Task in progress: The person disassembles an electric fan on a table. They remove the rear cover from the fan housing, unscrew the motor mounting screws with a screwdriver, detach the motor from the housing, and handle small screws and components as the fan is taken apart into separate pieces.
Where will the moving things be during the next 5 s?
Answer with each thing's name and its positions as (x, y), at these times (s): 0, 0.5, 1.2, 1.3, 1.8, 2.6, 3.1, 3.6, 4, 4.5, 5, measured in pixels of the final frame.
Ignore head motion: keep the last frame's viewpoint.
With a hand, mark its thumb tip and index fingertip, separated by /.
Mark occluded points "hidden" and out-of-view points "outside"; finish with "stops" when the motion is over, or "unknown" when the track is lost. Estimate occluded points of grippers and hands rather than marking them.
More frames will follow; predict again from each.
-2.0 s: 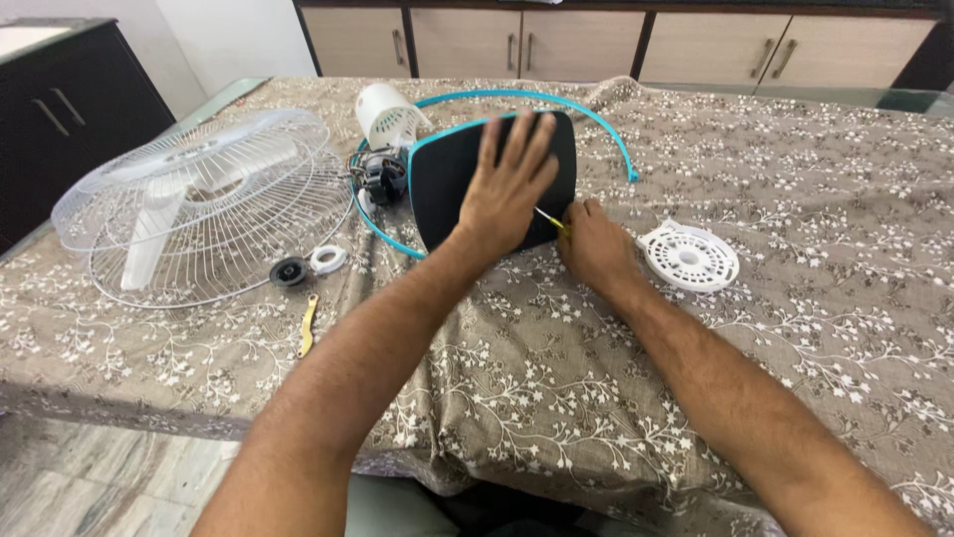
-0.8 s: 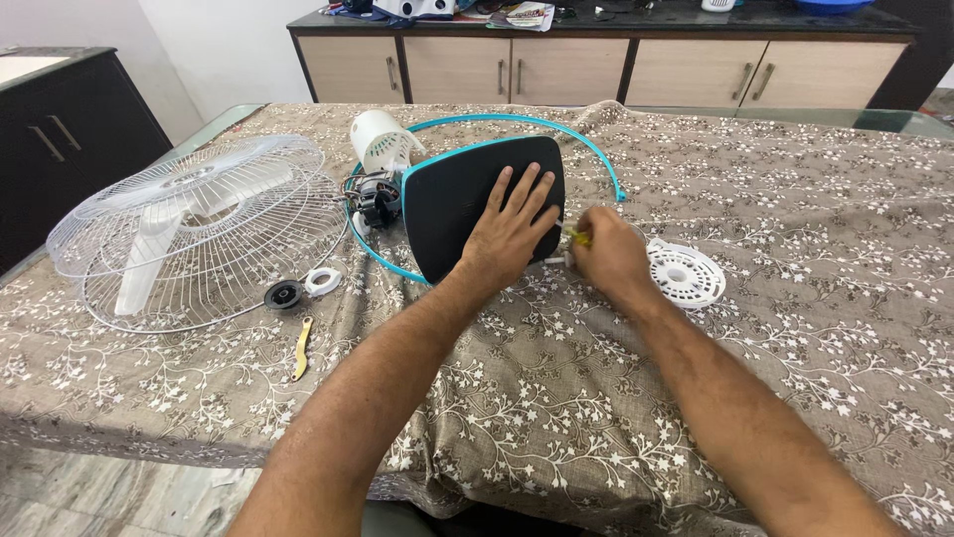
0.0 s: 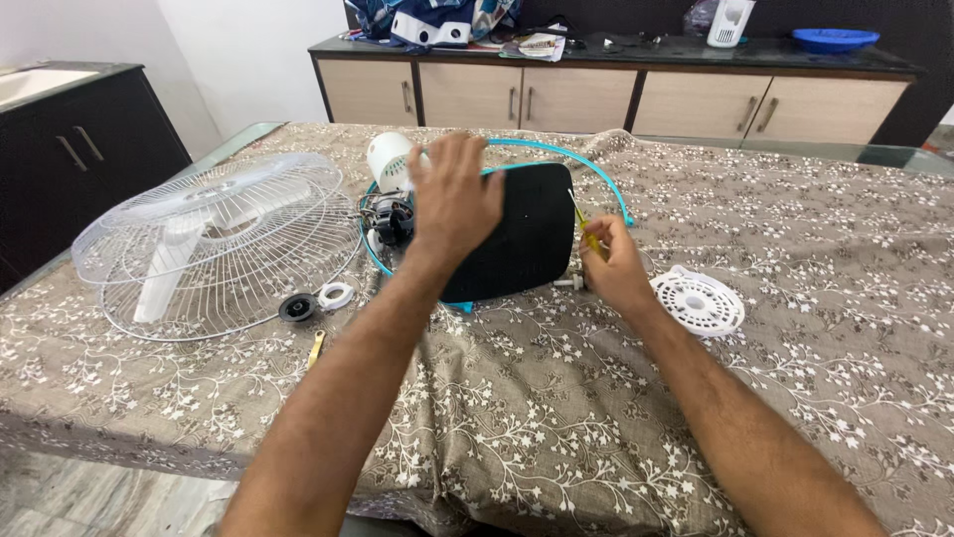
black base cover plate: (504, 233) (494, 232) (503, 228) (502, 232) (520, 235) (705, 168) (686, 247) stops
yellow-handled screwdriver: (589, 234) (622, 222) (598, 234) (597, 238) (646, 223) (808, 214) (817, 215) (525, 267) (527, 273) stops
teal fan base housing: (504, 169) (488, 169) (496, 167) (491, 171) (495, 227) stops
left hand: (502, 172)/(481, 138) (458, 205)/(453, 177) (478, 214)/(457, 173) (484, 216)/(458, 180) (508, 197)/(500, 181) (593, 257)/(599, 217) (473, 250)/(468, 233) (493, 240)/(482, 225) (493, 237)/(490, 228) stops
right hand: (585, 249)/(589, 235) (615, 218)/(607, 210) (580, 237)/(583, 223) (580, 240)/(582, 225) (632, 219)/(622, 210) (784, 203)/(791, 191) (777, 211)/(779, 200) (530, 276)/(530, 283) (528, 283)/(532, 293) (534, 283)/(539, 295) (533, 277)/(519, 301)

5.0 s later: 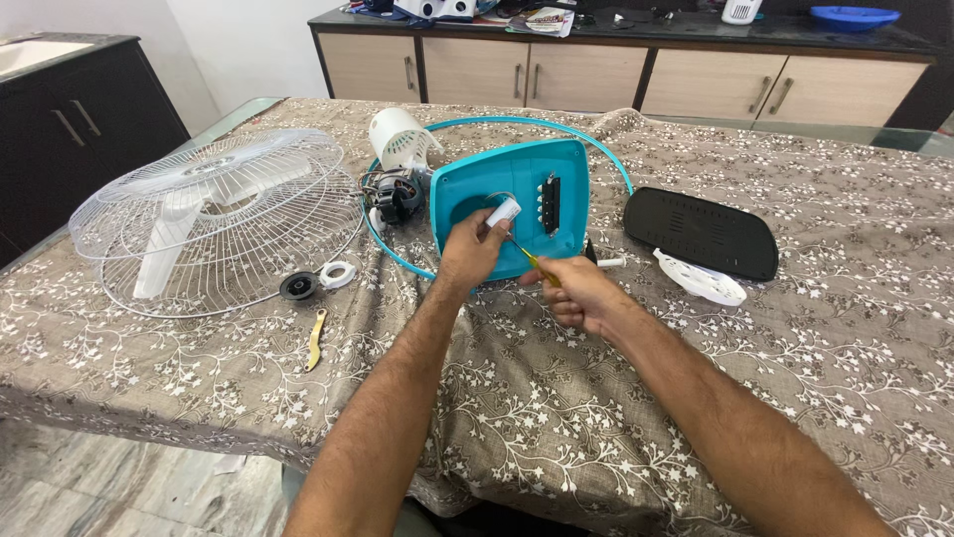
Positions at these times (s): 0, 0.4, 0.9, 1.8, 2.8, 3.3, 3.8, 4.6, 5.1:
yellow-handled screwdriver: (535, 263) (526, 254) (523, 253) (522, 248) (525, 248) (519, 251) (520, 245) (511, 255) (513, 251)
left hand: (506, 222)/(501, 215) (505, 221)/(502, 211) (506, 224)/(503, 215) (506, 223)/(504, 215) (505, 222)/(502, 213) (505, 222)/(503, 213) (503, 222)/(503, 215) (502, 212)/(481, 229) (504, 209)/(481, 227)
right hand: (541, 261)/(526, 285) (528, 268)/(543, 271) (527, 253)/(520, 285) (526, 244)/(530, 265) (531, 244)/(530, 277) (517, 258)/(534, 271) (526, 259)/(540, 261) (522, 255)/(506, 282) (517, 265)/(528, 270)

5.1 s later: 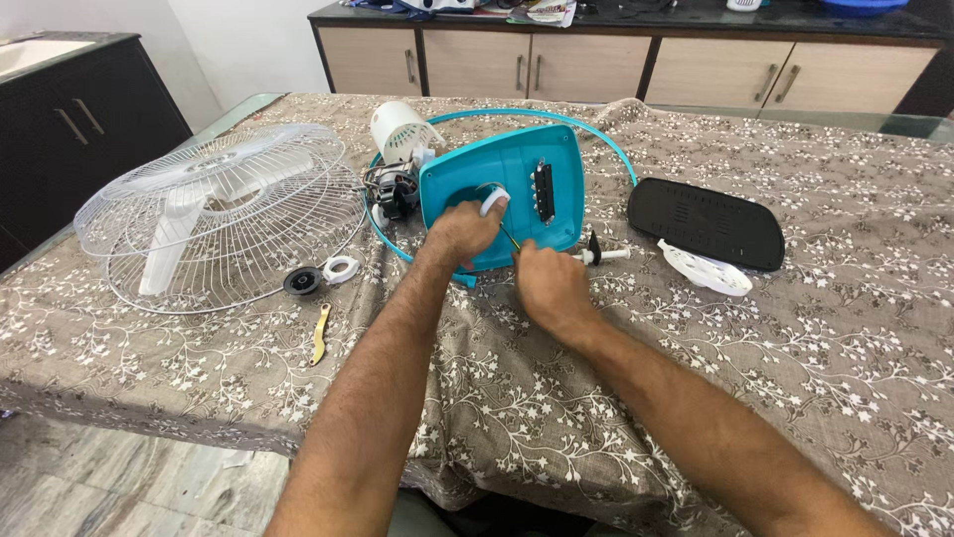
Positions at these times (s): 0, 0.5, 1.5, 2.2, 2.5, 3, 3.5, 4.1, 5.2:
yellow-handled screwdriver: (514, 243) (509, 251) (555, 253) (553, 248) (545, 247) (540, 244) stops
teal fan base housing: (502, 195) (510, 197) (522, 208) stops
white cylindrical capacitor: (495, 200) (501, 202) (515, 210) stops
left hand: (504, 200)/(482, 219) (510, 202)/(488, 220) (472, 198)/(430, 178) (469, 234)/(455, 229) stops
right hand: (519, 257)/(530, 262) (514, 247)/(501, 271) (556, 262)/(560, 262) (558, 253)/(562, 262) (555, 251)/(550, 275) (549, 258)/(565, 259) (549, 249)/(567, 263) (540, 246)/(559, 250) (533, 246)/(559, 254)

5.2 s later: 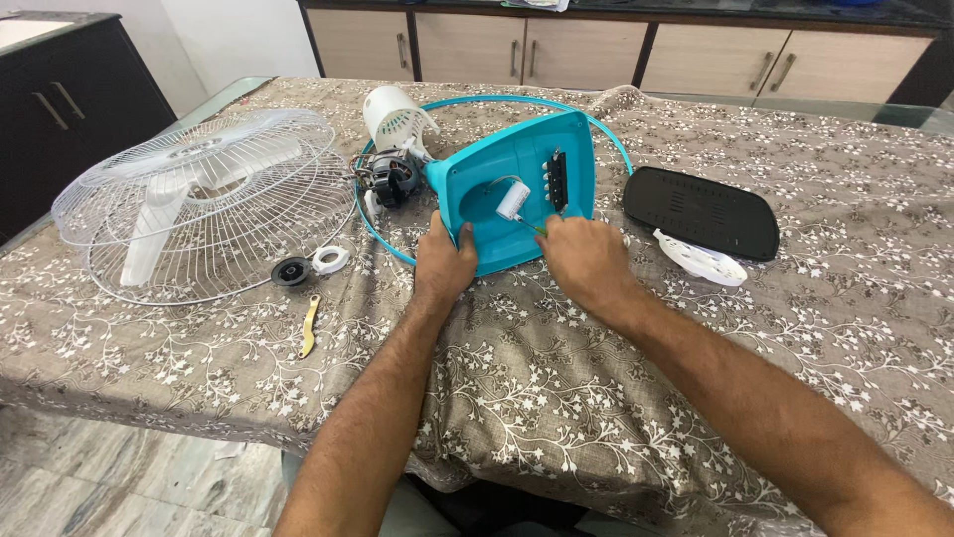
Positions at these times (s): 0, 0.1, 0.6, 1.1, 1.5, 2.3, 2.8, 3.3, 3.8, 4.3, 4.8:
yellow-handled screwdriver: (535, 230) (530, 227) (533, 225) (532, 223) (520, 222) (518, 227) (519, 227) (520, 223) (520, 222) (516, 222) (523, 227)
left hand: (469, 226)/(455, 219) (469, 227)/(456, 220) (468, 227)/(455, 220) (469, 227)/(458, 221) (470, 225)/(458, 219) (468, 225)/(456, 219) (469, 224)/(457, 219) (468, 224)/(456, 219) (468, 225)/(458, 219) (467, 225)/(457, 218) (476, 210)/(450, 174)
right hand: (530, 237)/(557, 245) (534, 235)/(563, 257) (536, 233)/(559, 241) (521, 227)/(538, 227) (521, 226)/(530, 220) stops

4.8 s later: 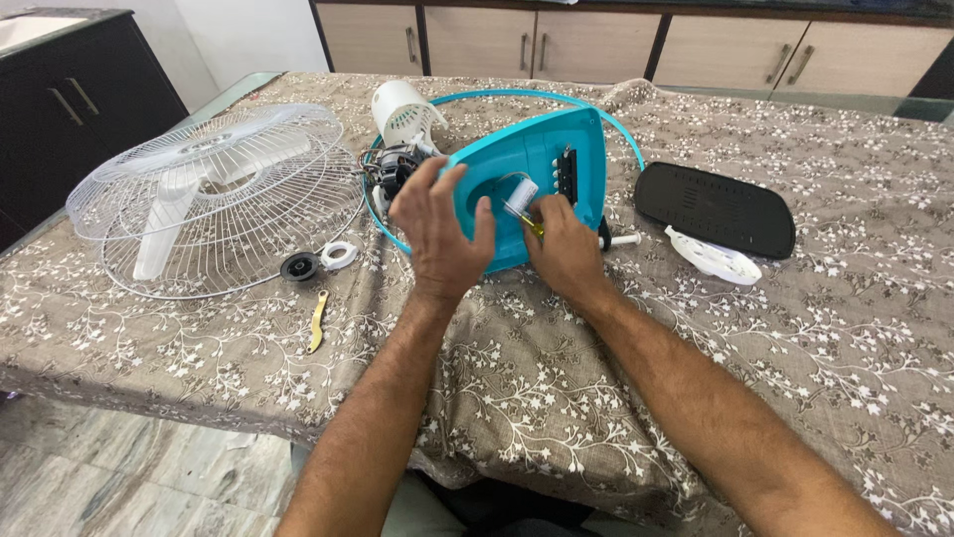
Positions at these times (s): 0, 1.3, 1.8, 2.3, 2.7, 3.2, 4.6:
yellow-handled screwdriver: (529, 224) (535, 218) (535, 218) (535, 217) (557, 211) (639, 191) (619, 188)
left hand: (482, 206)/(456, 170) (517, 216)/(501, 189) (517, 216)/(506, 193) (518, 215)/(507, 193) (519, 215)/(506, 193) (518, 217)/(504, 190) (548, 226)/(554, 199)
right hand: (525, 224)/(539, 214) (526, 224)/(540, 216) (526, 222)/(540, 217) (528, 221)/(539, 214) (546, 215)/(553, 207) (621, 188)/(630, 200) (617, 188)/(609, 195)

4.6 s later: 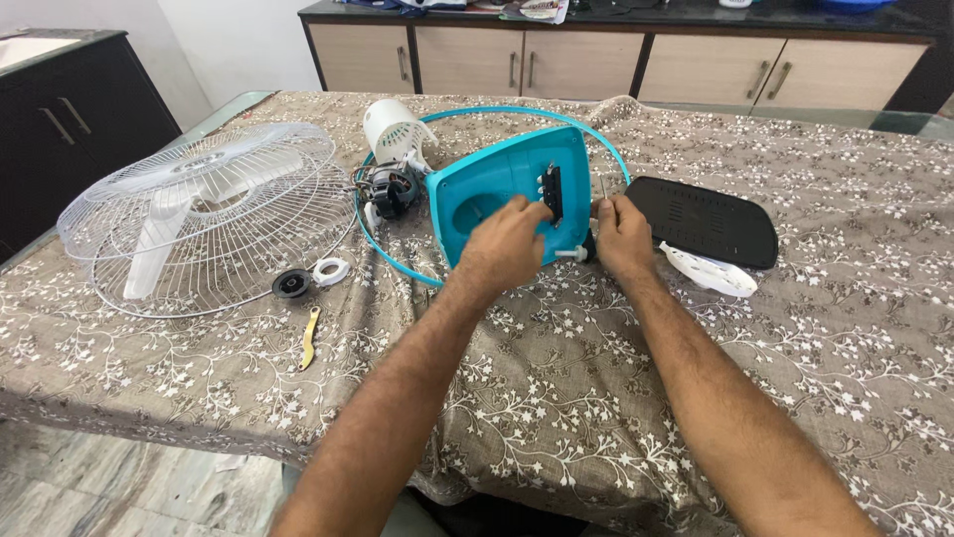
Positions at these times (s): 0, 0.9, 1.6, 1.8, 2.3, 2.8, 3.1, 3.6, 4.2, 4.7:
yellow-handled screwdriver: (607, 200) (579, 190) (577, 184) (572, 183) (574, 183) (569, 184) (566, 183) stops
teal fan base housing: (510, 198) (504, 210) stops
left hand: (538, 239)/(543, 212) (547, 197)/(548, 162) (529, 199)/(544, 164) stops
right hand: (604, 200)/(597, 207) (590, 193)/(592, 187) (585, 189)/(589, 187) (581, 189)/(585, 190) (584, 189)/(587, 191) (573, 187)/(585, 220) (566, 198)/(588, 200) (563, 182)/(580, 212) (559, 189)/(586, 203) (561, 193)/(583, 194)

